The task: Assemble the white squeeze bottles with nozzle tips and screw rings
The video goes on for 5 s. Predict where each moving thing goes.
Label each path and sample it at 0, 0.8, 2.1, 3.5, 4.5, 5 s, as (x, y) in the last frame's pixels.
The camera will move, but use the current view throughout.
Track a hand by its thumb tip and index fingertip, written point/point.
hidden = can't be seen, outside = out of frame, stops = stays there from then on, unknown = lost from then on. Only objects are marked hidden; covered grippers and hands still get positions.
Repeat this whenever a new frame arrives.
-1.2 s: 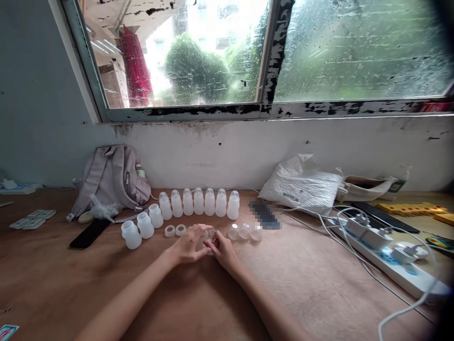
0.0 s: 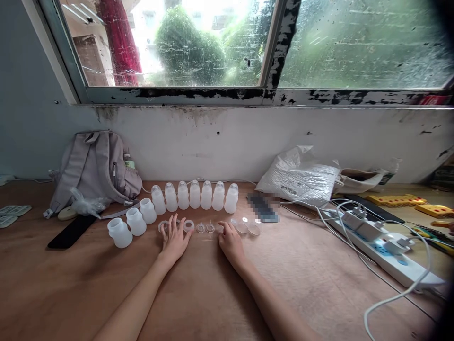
white plastic bottle: (159, 201) (159, 201) (159, 202) (207, 251) (204, 253) (206, 240)
clear bottle cap: (156, 189) (156, 189) (156, 191) (213, 222) stops
left hand: (191, 229)/(186, 218) (190, 230)/(189, 220) (163, 195)/(155, 183) (216, 256)/(215, 242) (207, 251)/(216, 244) (214, 254)/(209, 235)
right hand: (223, 233)/(219, 224) (220, 227)/(216, 226) (220, 227)/(218, 219) (212, 229)/(210, 221) (215, 226)/(210, 223) (212, 230)/(213, 219)

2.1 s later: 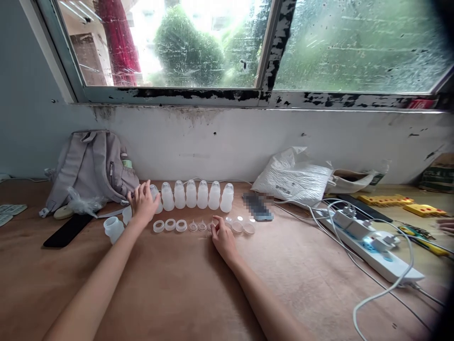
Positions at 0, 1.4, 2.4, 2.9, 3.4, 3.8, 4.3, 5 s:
white plastic bottle: (156, 201) (202, 249) (200, 250) (202, 238) (200, 247) (197, 242) (199, 243) (208, 260)
clear bottle cap: (152, 189) (208, 220) (209, 219) (209, 220) (244, 208) (254, 234) stops
white screw ring: hidden (206, 227) (206, 227) (206, 226) (202, 228) (198, 224) (200, 227) (209, 238)
clear nozzle tip: hidden hidden hidden hidden (204, 219) (199, 217) (201, 219) (212, 233)
left hand: (160, 194)/(152, 182) (211, 253)/(210, 239) (201, 248)/(211, 241) (208, 251)/(204, 233) (209, 250)/(203, 238) (205, 244)/(199, 233) (206, 246)/(200, 232) (211, 268)/(213, 256)
right hand: (215, 225)/(214, 218) (207, 227)/(205, 219) (210, 224)/(205, 221) (207, 227)/(208, 217) (236, 210)/(245, 203) (247, 238)/(254, 227) (244, 234)/(252, 222) (202, 233)/(203, 236)

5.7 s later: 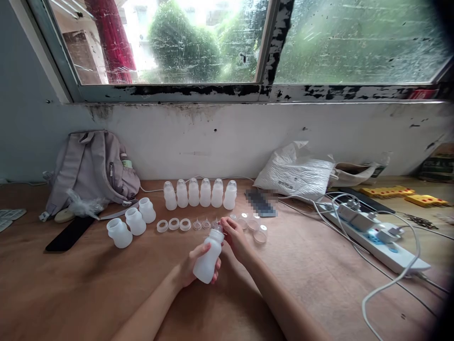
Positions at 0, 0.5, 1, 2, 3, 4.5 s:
white plastic bottle: (208, 259) (202, 255) (187, 245) (159, 206) stops
white screw ring: (217, 235) (224, 232) (221, 239) (213, 251) (213, 254) (194, 250)
clear nozzle tip: (220, 227) (226, 226) (223, 233) (215, 245) (215, 248) (207, 241)
left hand: (209, 244)/(221, 248) (207, 243)/(213, 239) (193, 249)/(189, 236) (163, 203)/(155, 196) (159, 202)/(156, 194) (197, 256)/(193, 247)
right hand: (221, 220)/(219, 227) (227, 221)/(224, 214) (223, 224)/(222, 218) (209, 245)/(206, 240) (210, 251)/(214, 245) (204, 229)/(210, 242)

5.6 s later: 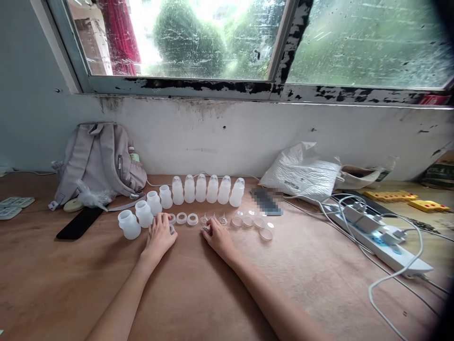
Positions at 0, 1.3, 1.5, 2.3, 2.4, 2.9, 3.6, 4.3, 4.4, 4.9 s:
white plastic bottle: (178, 191) (180, 194) (183, 199) (220, 253) (220, 255) (224, 280) (223, 264) (223, 276) (222, 277) (218, 269)
clear bottle cap: (177, 180) (178, 187) (178, 191) (229, 221) (232, 219) (265, 201) (261, 215) (258, 229) stops
white screw ring: hidden hidden hidden (227, 229) (229, 229) (241, 254) (232, 239) (238, 246) (238, 246) (234, 240)
clear nozzle tip: hidden hidden hidden hidden hidden (246, 247) (235, 230) (242, 239) (242, 239) (237, 234)
left hand: (173, 229)/(171, 220) (183, 188)/(181, 181) (186, 193)/(183, 182) (234, 251)/(230, 242) (232, 250)/(234, 245) (227, 276)/(245, 273) (235, 265)/(237, 253) (233, 274)/(239, 267) (231, 273)/(241, 270) (221, 256)/(237, 262)
right hand: (205, 230)/(206, 227) (232, 220)/(226, 223) (232, 220)/(226, 223) (233, 225)/(228, 219) (235, 224)/(229, 219) (261, 206)/(263, 196) (244, 222)/(238, 209) (225, 239)/(229, 246) (225, 240)/(229, 248) (232, 240)/(225, 230)

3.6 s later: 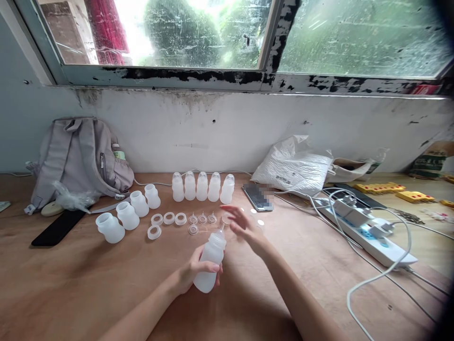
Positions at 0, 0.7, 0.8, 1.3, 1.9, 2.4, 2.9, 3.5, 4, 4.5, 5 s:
white plastic bottle: (209, 265) (208, 278) (207, 279) (204, 272) (202, 267) (203, 263) (205, 263) (197, 245) (196, 243) (166, 195) (165, 194)
clear bottle cap: (248, 214) (245, 227) stops
white screw ring: (218, 240) (221, 249) (221, 249) (217, 242) (215, 239) (215, 237) (222, 232) (217, 237) (217, 238) (210, 245) (210, 246)
clear nozzle tip: (221, 230) (226, 241) (226, 241) (220, 235) (218, 232) (219, 229) (224, 225) (217, 229) (219, 232) (212, 239) (212, 240)
left hand: (219, 268)/(223, 254) (217, 278)/(223, 269) (213, 277)/(225, 273) (205, 260)/(222, 264) (203, 259)/(219, 258) (207, 258)/(222, 255) (205, 238)/(219, 248) (197, 232)/(196, 217) (195, 246)/(194, 235) (171, 193)/(167, 188) (169, 192)/(168, 186)
right hand: (229, 222)/(223, 208) (207, 241)/(212, 249) (208, 243)/(211, 251) (214, 243)/(209, 231) (222, 235)/(210, 224) (222, 226)/(219, 227) (226, 220)/(222, 214) (220, 224)/(218, 221) (218, 226)/(215, 223) (210, 236)/(207, 237) (207, 242)/(208, 238)

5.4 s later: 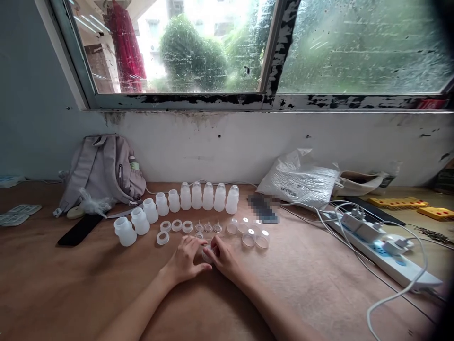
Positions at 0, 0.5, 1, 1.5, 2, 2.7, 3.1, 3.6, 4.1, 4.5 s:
white screw ring: (206, 255) (198, 264) (196, 262) (204, 262) (201, 258) (199, 256) (194, 250) (178, 240) (175, 237) (175, 237)
clear nozzle tip: (209, 250) (207, 253) (205, 255) (203, 258) (203, 254) (203, 252) (202, 247) (209, 240) stops
left hand: (208, 268)/(209, 248) (210, 275)/(209, 258) (206, 272)/(202, 260) (209, 270)/(203, 261) (207, 267)/(201, 257) (202, 260)/(201, 252) (196, 257)/(199, 243) (182, 245)/(183, 235) (178, 241)/(177, 225) (179, 242)/(176, 224)
right hand: (207, 251)/(211, 253) (201, 258)/(209, 262) (201, 256)/(207, 262) (204, 250)/(211, 258) (204, 252)/(212, 261) (205, 249)/(205, 250) (206, 252)/(206, 245) (212, 242)/(212, 237) (214, 241)/(213, 241) (216, 239)/(215, 240)

